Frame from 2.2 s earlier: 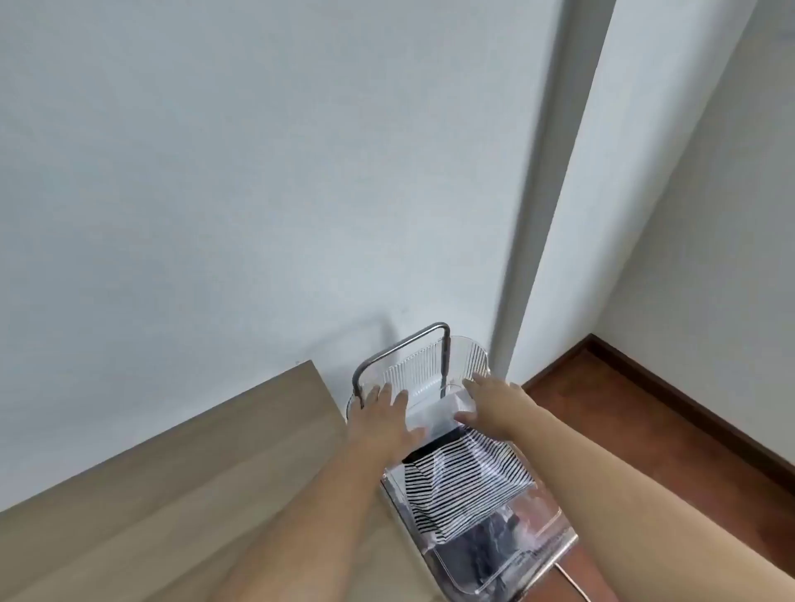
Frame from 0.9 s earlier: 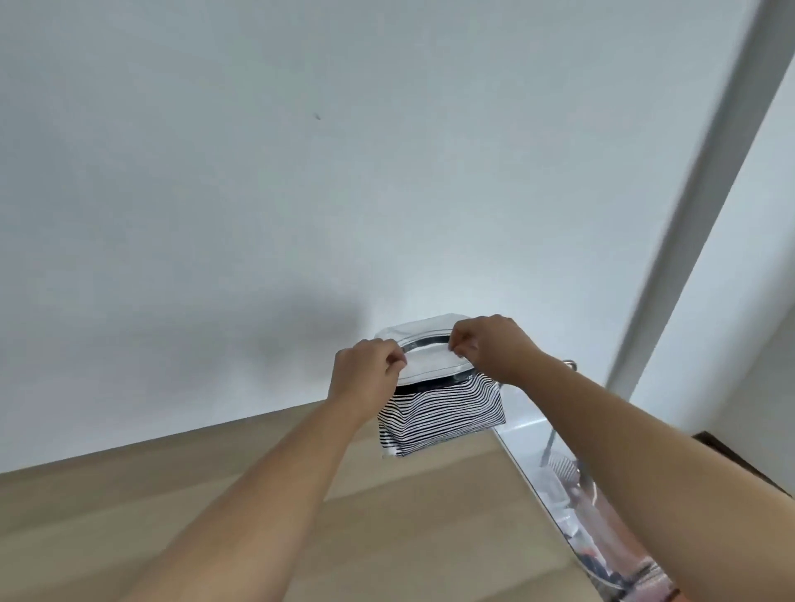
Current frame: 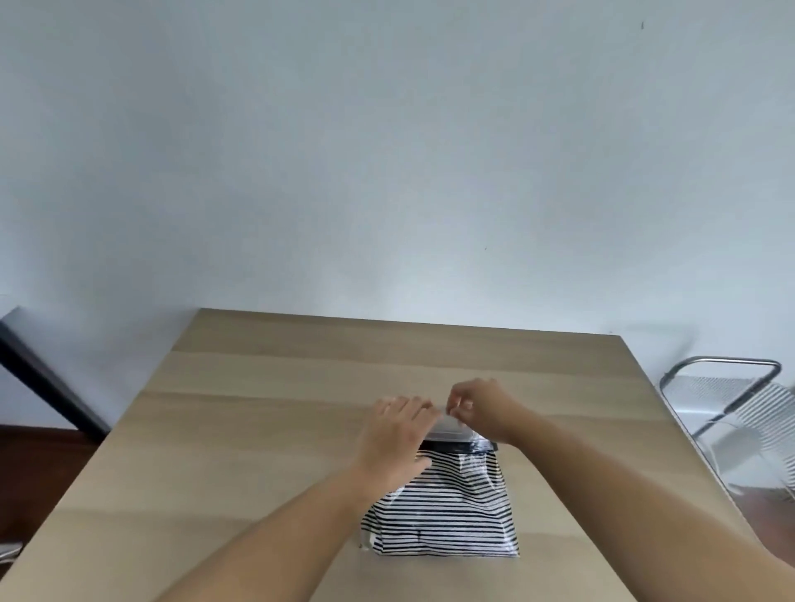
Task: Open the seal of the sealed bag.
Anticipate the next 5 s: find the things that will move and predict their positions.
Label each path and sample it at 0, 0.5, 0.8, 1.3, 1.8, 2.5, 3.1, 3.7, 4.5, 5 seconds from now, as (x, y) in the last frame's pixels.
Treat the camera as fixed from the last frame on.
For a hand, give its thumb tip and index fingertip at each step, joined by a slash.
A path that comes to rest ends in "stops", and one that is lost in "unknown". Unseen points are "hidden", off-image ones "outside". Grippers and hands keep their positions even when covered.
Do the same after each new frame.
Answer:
striped zip bag with white pads: (441, 490) (449, 487) (465, 500) (473, 504) (489, 496) (500, 490) (517, 461) (513, 477) (538, 454) (530, 459)
left hand: (428, 468)/(435, 420) (444, 428)/(439, 425) (457, 422)/(455, 425) (459, 429)/(458, 432) (464, 406)/(473, 421) (481, 397)/(488, 416) (484, 387)/(495, 403) (495, 383)/(495, 398) (482, 371)/(491, 384) (506, 364)/(507, 380)
right hand: (455, 410)/(449, 417) (456, 439)/(463, 423) (480, 451)/(485, 431) (479, 420)/(480, 433) (500, 411)/(497, 407) (495, 387)/(493, 403) (521, 371)/(512, 369) (511, 375)/(515, 391) (528, 355)/(524, 358) (519, 367)/(523, 385)

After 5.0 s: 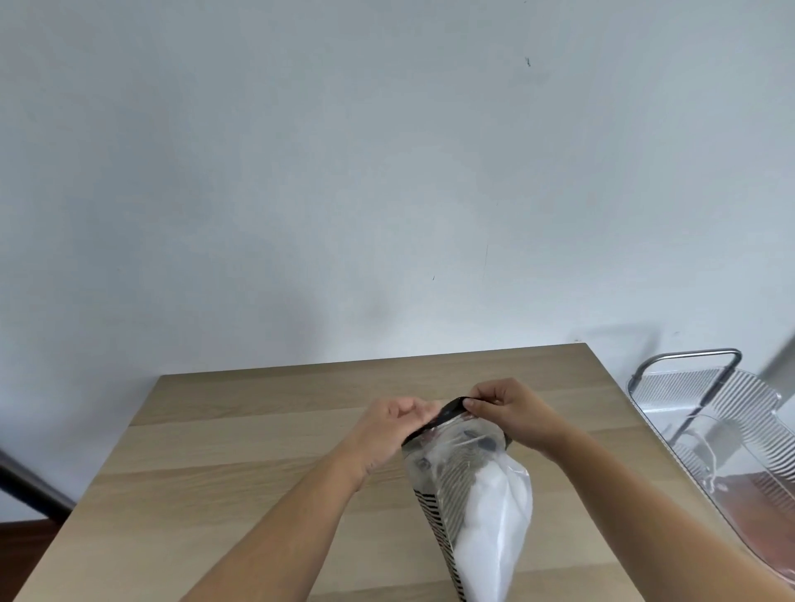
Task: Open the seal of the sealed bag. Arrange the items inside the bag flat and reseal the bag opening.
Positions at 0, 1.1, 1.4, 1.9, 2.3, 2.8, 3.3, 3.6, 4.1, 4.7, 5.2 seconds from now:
striped zip bag with white pads: (475, 503) (478, 495) (479, 499) (464, 475) (476, 471) (511, 478) (495, 462) (497, 475) (473, 466) (470, 436) (478, 447)
left hand: (442, 403)/(448, 419) (414, 429)/(417, 440) (445, 429)/(449, 432) (459, 402)/(465, 420) (449, 395)/(454, 408) (431, 418)/(434, 433) (455, 403)/(458, 414) (443, 406)/(445, 419) (417, 386)/(417, 370) (457, 414)/(447, 412) (467, 426)/(444, 411)
right hand: (462, 402)/(466, 421) (477, 401)/(480, 410) (462, 408)/(465, 420) (462, 405)/(459, 382) (477, 376)/(464, 351) (481, 384)/(477, 393) (463, 394)/(462, 402) (479, 398)/(470, 402) (466, 376)/(467, 400) (461, 356)/(487, 387) (478, 335)/(495, 367)

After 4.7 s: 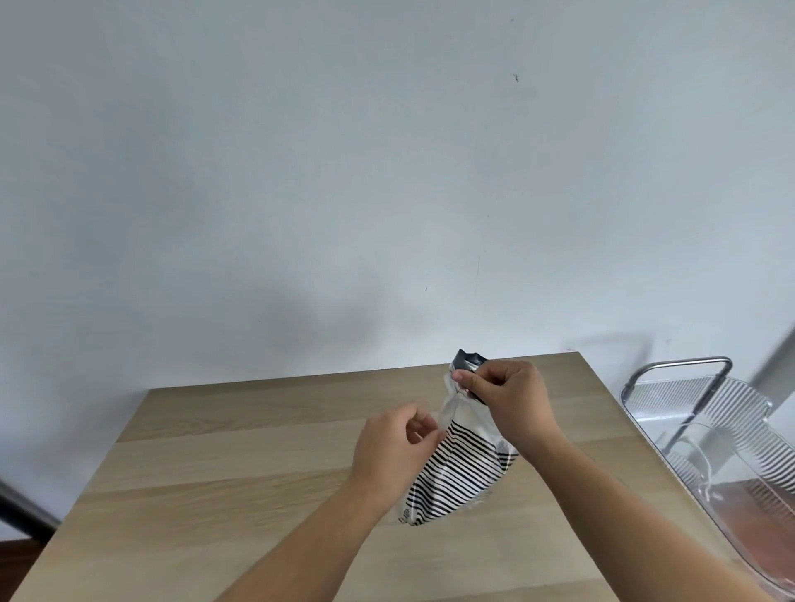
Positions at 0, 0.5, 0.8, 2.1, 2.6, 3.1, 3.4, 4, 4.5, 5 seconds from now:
striped zip bag with white pads: (462, 452) (470, 463) (455, 455) (448, 435) (434, 435) (450, 438) (446, 440) (446, 434) (427, 464) (421, 478)
left hand: (449, 430)/(439, 427) (459, 441)/(436, 426) (425, 426)/(428, 427) (430, 429)/(424, 428) (423, 407)/(403, 398) (421, 449)/(418, 448) (429, 445)/(423, 440) (398, 422)/(397, 421) (376, 432)/(390, 438) (354, 413)/(359, 420)
right hand: (453, 370)/(479, 402) (469, 349)/(487, 381) (460, 397)/(468, 395) (467, 341)/(463, 365) (457, 384)/(474, 412) (473, 352)/(481, 378) (458, 347)/(464, 368) (460, 349)/(478, 371) (472, 421)/(490, 423) (462, 414)/(490, 425)

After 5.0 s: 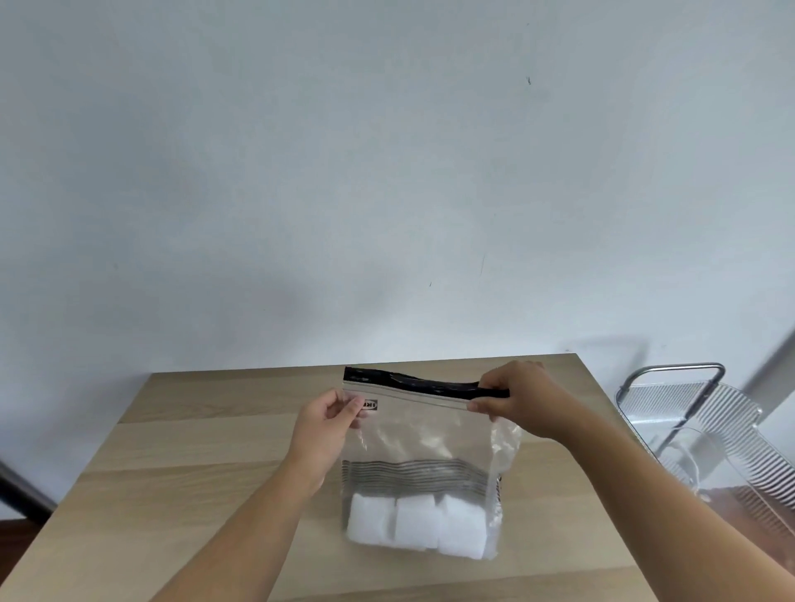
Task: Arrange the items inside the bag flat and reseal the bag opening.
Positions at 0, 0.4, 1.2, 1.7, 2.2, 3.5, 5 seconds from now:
striped zip bag with white pads: (422, 464) (448, 473) (440, 467) (440, 469) (434, 470) (405, 458) (394, 456)
left hand: (359, 400)/(363, 407) (392, 418)/(393, 421) (401, 397)/(402, 393) (408, 390)/(407, 389) (410, 393)/(409, 388) (389, 398)/(387, 391) (350, 398)/(347, 396)
right hand: (464, 403)/(491, 415) (428, 408)/(439, 408) (410, 398)/(422, 394) (415, 394)/(422, 401) (410, 405)/(428, 416) (414, 410)/(426, 416) (453, 409)/(473, 412)

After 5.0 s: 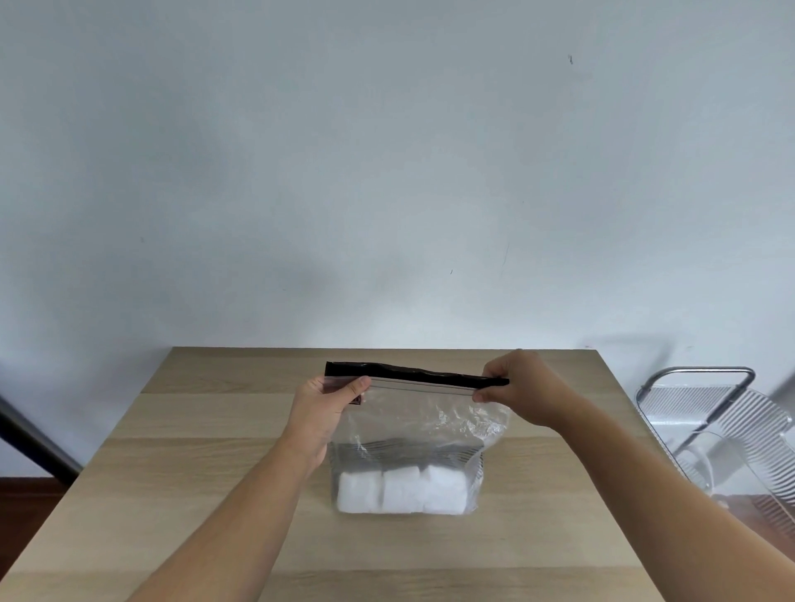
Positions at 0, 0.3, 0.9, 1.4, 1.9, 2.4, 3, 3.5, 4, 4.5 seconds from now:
striped zip bag with white pads: (411, 441) (410, 440) (414, 441) (415, 442) (421, 442) (418, 441) (425, 441) (429, 440) (443, 448) (434, 439)
left hand: (370, 381)/(366, 379) (366, 380)/(361, 378) (374, 381)/(369, 379) (380, 384)/(377, 382) (388, 385)/(385, 380) (375, 378)/(372, 377) (376, 382)/(378, 374) (360, 379)/(370, 377) (379, 393)/(379, 385) (357, 385)/(355, 386)
right hand: (472, 398)/(493, 402) (476, 403)/(490, 402) (463, 411)/(472, 398) (452, 411)/(466, 405) (448, 403)/(464, 406) (457, 405)/(470, 401) (433, 403)/(439, 402) (491, 396)/(492, 371) (421, 406)/(429, 403) (500, 392)/(520, 397)

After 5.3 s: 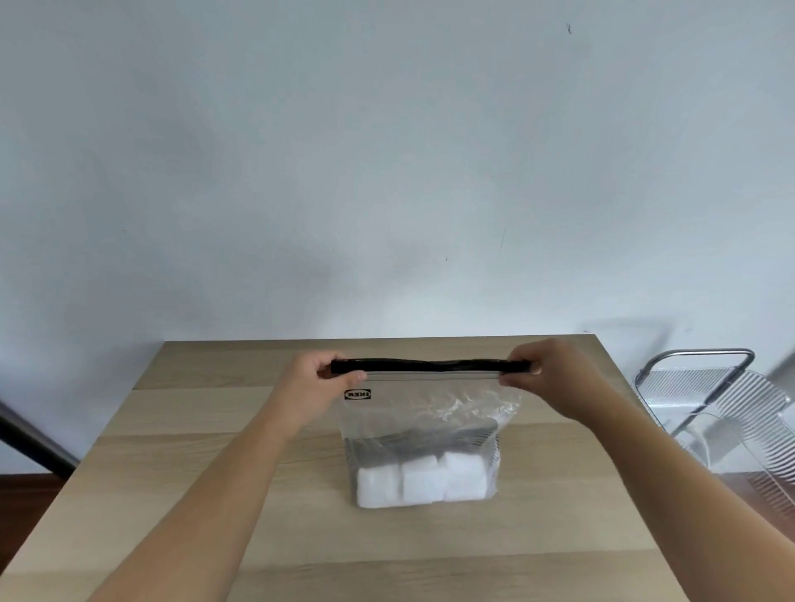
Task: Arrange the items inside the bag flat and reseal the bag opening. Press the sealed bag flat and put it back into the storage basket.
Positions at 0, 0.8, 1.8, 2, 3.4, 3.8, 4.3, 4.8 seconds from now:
striped zip bag with white pads: (425, 432) (419, 460) (429, 498) stops
left hand: (367, 374)/(362, 374) (362, 451)/(368, 454) (409, 474)/(403, 440) (411, 478)/(403, 442) (400, 531)/(395, 482) (388, 487)/(376, 440) (412, 474)/(399, 435) (388, 468)/(370, 429)
right hand: (499, 381)/(508, 383) (476, 432)/(475, 443) (435, 475)/(440, 443) (437, 478)/(442, 443) (444, 510)/(439, 466) (452, 473)/(458, 428) (421, 474)/(423, 435) (469, 462)/(479, 428)

